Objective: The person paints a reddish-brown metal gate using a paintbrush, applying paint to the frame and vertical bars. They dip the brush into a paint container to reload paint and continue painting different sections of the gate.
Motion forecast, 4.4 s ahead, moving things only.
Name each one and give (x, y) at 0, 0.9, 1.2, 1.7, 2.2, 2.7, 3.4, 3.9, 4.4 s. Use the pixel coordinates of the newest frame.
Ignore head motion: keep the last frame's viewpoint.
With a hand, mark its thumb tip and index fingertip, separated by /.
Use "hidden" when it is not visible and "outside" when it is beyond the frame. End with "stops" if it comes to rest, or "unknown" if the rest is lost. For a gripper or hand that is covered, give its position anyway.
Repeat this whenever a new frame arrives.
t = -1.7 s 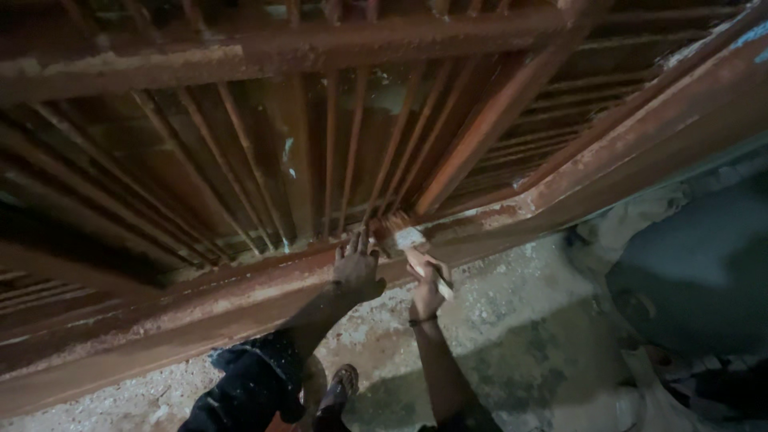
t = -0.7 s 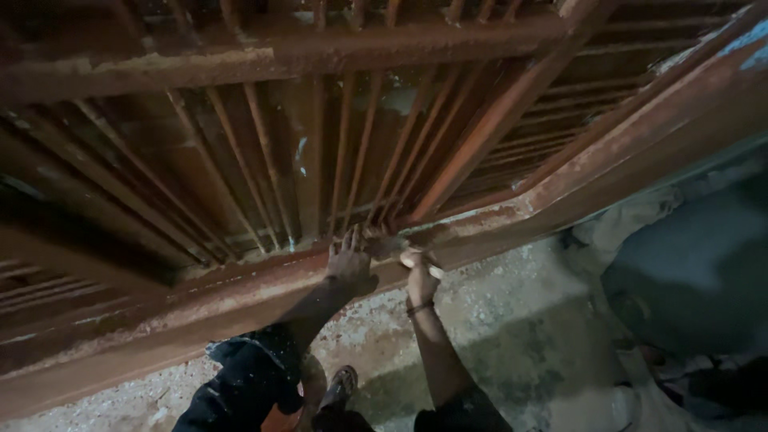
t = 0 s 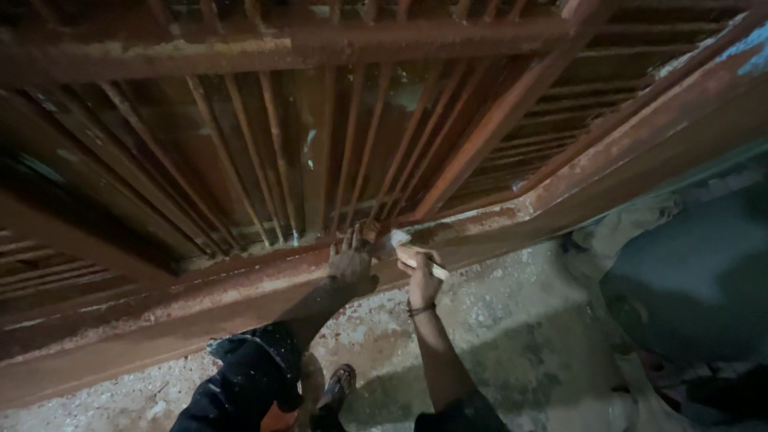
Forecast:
paintbrush with pale handle: (407, 250) (403, 254) (404, 250) (406, 254) (403, 250) (396, 259) (386, 259) (383, 255) (391, 249)
left hand: (377, 278)/(368, 237) (368, 278)/(363, 237) (370, 276)/(365, 236) (377, 276)/(373, 241) (372, 273)/(369, 227) (363, 281)/(353, 239) (353, 283)/(347, 240) stops
right hand: (416, 243)/(410, 242) (413, 244)/(408, 243) (415, 247)/(411, 245) (418, 245)/(414, 243) (418, 250)/(414, 247) (408, 252)/(403, 250) (396, 256)/(392, 255) (394, 241)/(391, 241) (403, 243)/(398, 242)

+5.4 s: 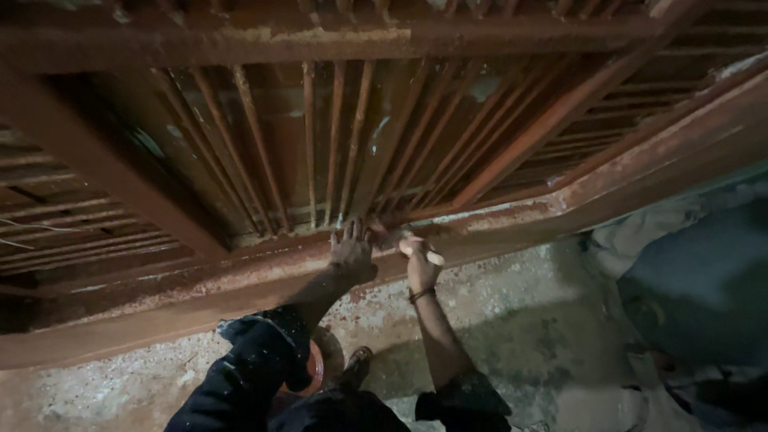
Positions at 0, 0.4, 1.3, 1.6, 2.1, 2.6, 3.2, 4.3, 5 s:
paintbrush with pale handle: (408, 245) (403, 248) (390, 241) (391, 241) (392, 247) (384, 247) (376, 244) (372, 246) (371, 250)
left hand: (377, 268)/(370, 223) (370, 269)/(364, 225) (359, 270)/(354, 227) (356, 268)/(353, 226) (355, 270)/(352, 221) (349, 269)/(344, 228) (343, 273)/(337, 227) (340, 272)/(334, 226) (338, 276)/(331, 229)
right hand: (420, 235)/(413, 234) (415, 239)/(407, 237) (399, 236)/(391, 236) (398, 236)/(391, 235) (396, 238)/(387, 236) (387, 238)/(380, 238) (380, 241)/(372, 241) (373, 238)/(369, 238) (376, 244)/(368, 245)

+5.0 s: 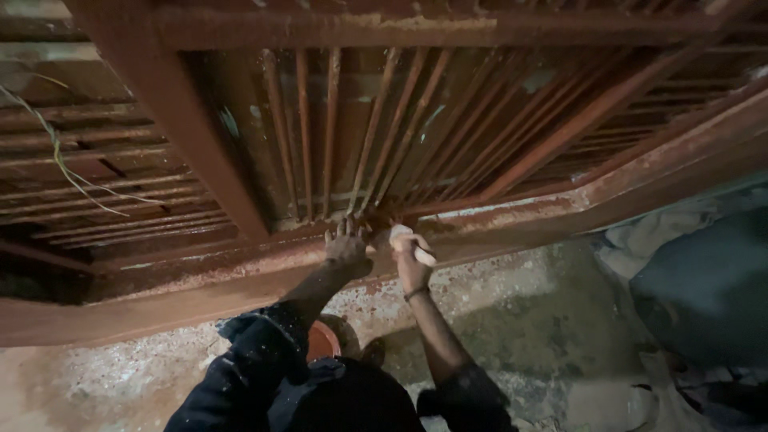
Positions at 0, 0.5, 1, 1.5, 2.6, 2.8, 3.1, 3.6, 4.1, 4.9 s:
paintbrush with pale handle: (403, 238) (393, 235) (391, 238) (392, 238) (384, 238) (382, 233) (382, 236) (385, 243) (383, 236) (385, 234)
left hand: (371, 262)/(364, 217) (362, 265)/(355, 223) (362, 263)/(352, 218) (361, 262)/(353, 218) (353, 263)/(344, 220) stops
right hand: (409, 232)/(400, 233) (398, 233)/(390, 233) (396, 228)/(387, 228) (397, 228)/(387, 233) (388, 229)/(378, 229) (389, 229)/(380, 229) (387, 234)/(379, 232) (390, 236)/(382, 234) (391, 226)/(385, 228) (392, 228)/(384, 228)

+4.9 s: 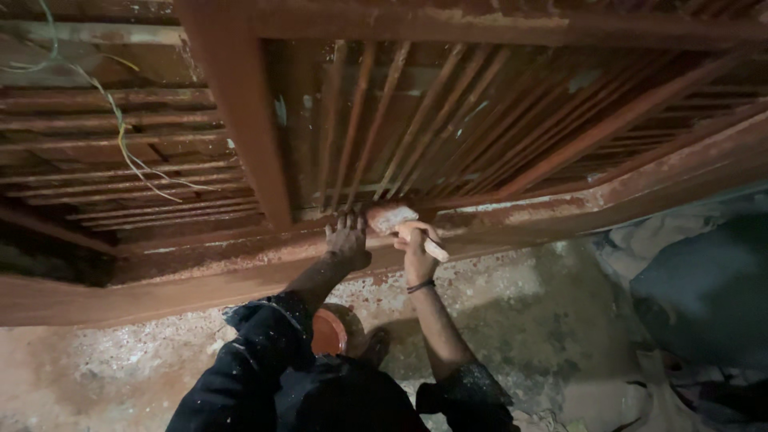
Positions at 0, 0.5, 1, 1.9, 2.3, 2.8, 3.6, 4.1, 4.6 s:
paintbrush with pale handle: (406, 227) (396, 234) (391, 233) (390, 235) (390, 234) (384, 228) (381, 237) stops
left hand: (370, 256)/(362, 213) (363, 258)/(356, 216) (358, 257)/(349, 216) (358, 256)/(348, 213) (354, 255)/(346, 212) (352, 253)/(341, 210) (351, 252)/(342, 207) (346, 256)/(333, 212) (344, 257)/(332, 213)
right hand: (413, 221)/(405, 220) (401, 230)/(393, 230) (398, 225)/(389, 225) (398, 224)/(390, 226) (396, 225)/(387, 225) (395, 228)/(386, 224) (384, 226)/(376, 227) (387, 234)/(377, 231) (383, 227)/(374, 230)

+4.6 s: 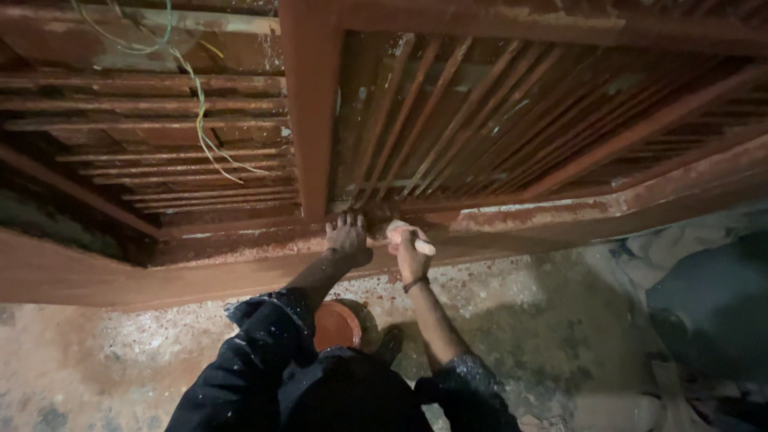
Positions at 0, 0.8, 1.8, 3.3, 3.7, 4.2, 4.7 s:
paintbrush with pale handle: (402, 233) (401, 235) (407, 227) (388, 227) (387, 229) (384, 226) (379, 235)
left hand: (371, 250)/(360, 208) (370, 253)/(360, 208) (365, 257)/(360, 211) (356, 261)/(346, 216) (359, 262)/(347, 216) (353, 259)/(342, 214) (351, 258)/(342, 216)
right hand: (410, 223)/(400, 225) (408, 225)/(399, 223) (410, 218)/(403, 217) (391, 225)/(387, 222) (393, 221)/(385, 223) (391, 225)/(382, 221) (383, 221)/(376, 223)

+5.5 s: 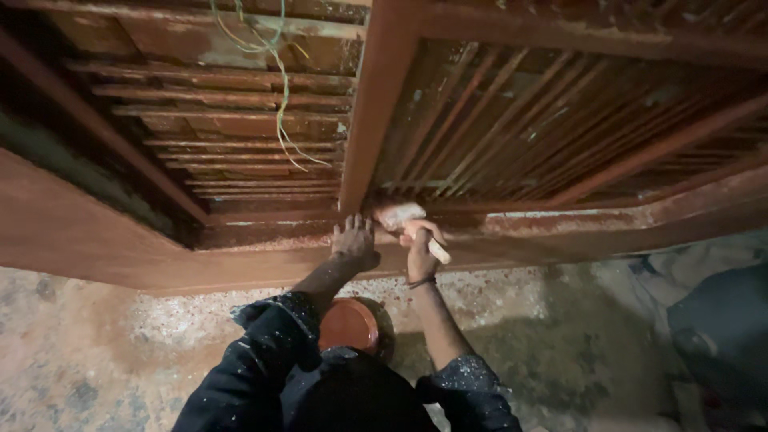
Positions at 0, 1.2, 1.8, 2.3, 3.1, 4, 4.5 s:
paintbrush with pale handle: (412, 224) (400, 230) (399, 225) (403, 228) (428, 222) (446, 224) (470, 218)
left hand: (378, 256)/(368, 212) (372, 252)/(364, 212) (371, 253)/(360, 210) (375, 254)/(365, 209) (392, 253)/(384, 207) (405, 254)/(398, 208) (418, 253)/(412, 205)
right hand: (419, 217)/(409, 215) (406, 217)/(397, 219) (405, 213)/(397, 216) (410, 216)/(400, 218) (438, 217)/(428, 213) (456, 226)/(451, 218) (486, 229)/(481, 216)

